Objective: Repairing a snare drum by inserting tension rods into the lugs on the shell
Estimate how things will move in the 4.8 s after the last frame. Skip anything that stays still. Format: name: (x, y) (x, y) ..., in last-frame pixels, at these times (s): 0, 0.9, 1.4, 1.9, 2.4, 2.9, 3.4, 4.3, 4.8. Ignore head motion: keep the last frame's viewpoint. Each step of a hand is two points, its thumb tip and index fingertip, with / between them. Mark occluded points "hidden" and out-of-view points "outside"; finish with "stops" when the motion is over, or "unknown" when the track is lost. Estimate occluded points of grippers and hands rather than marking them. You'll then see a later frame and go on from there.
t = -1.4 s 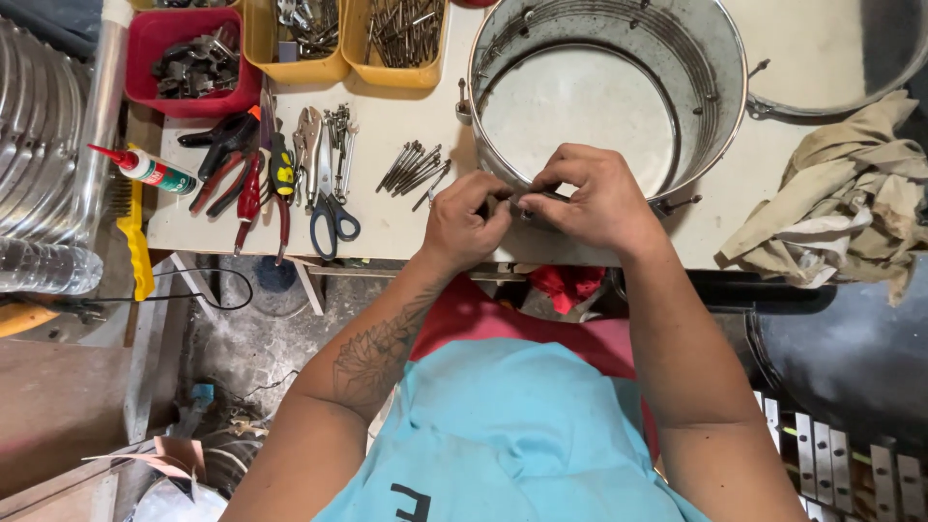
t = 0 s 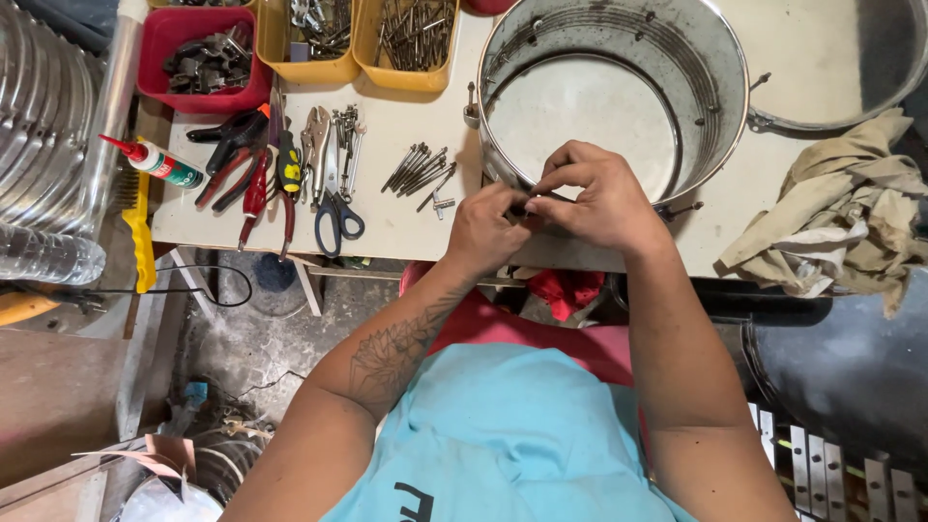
right hand: (534, 204)/(536, 192) (527, 211)/(531, 189) (535, 207)/(539, 195) (532, 210)/(538, 190) (547, 200)/(542, 169) (568, 179)/(556, 163) (534, 207)/(538, 194) (534, 215)/(534, 196) (579, 142)/(575, 141)

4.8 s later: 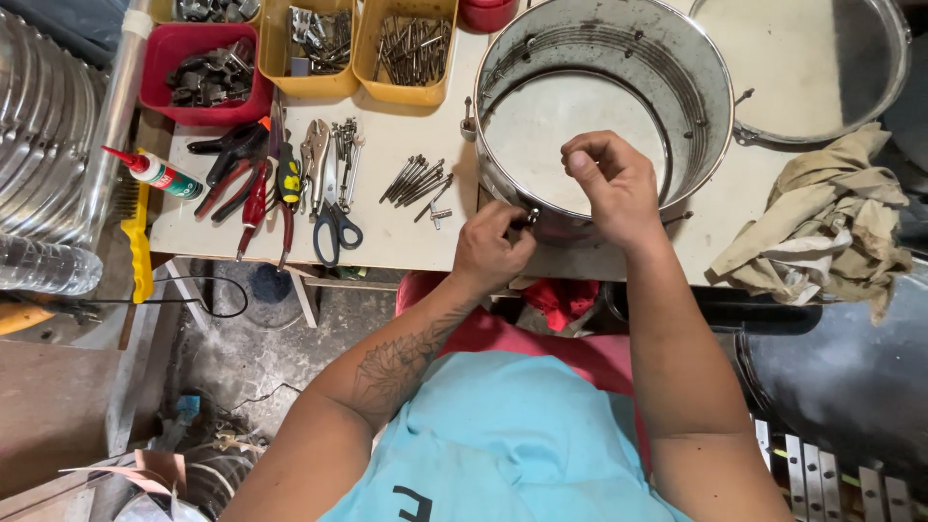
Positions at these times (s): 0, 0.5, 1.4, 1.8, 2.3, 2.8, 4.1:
metal snare drum shell: (603, 116) (603, 116) (603, 116) (603, 116) (603, 116) (611, 30) (603, 100)
left hand: (524, 231)/(524, 218) (479, 244)/(485, 233) (491, 253)/(496, 241) (488, 254)/(492, 243) (483, 261)/(485, 250) (436, 200)/(435, 190) (405, 68)/(412, 49)
right hand: (573, 155)/(570, 154) (565, 169)/(557, 164) (532, 219)/(528, 210) (529, 218)/(525, 206) (570, 174)/(569, 164) (625, 121)/(616, 106) (599, 135)/(604, 130)

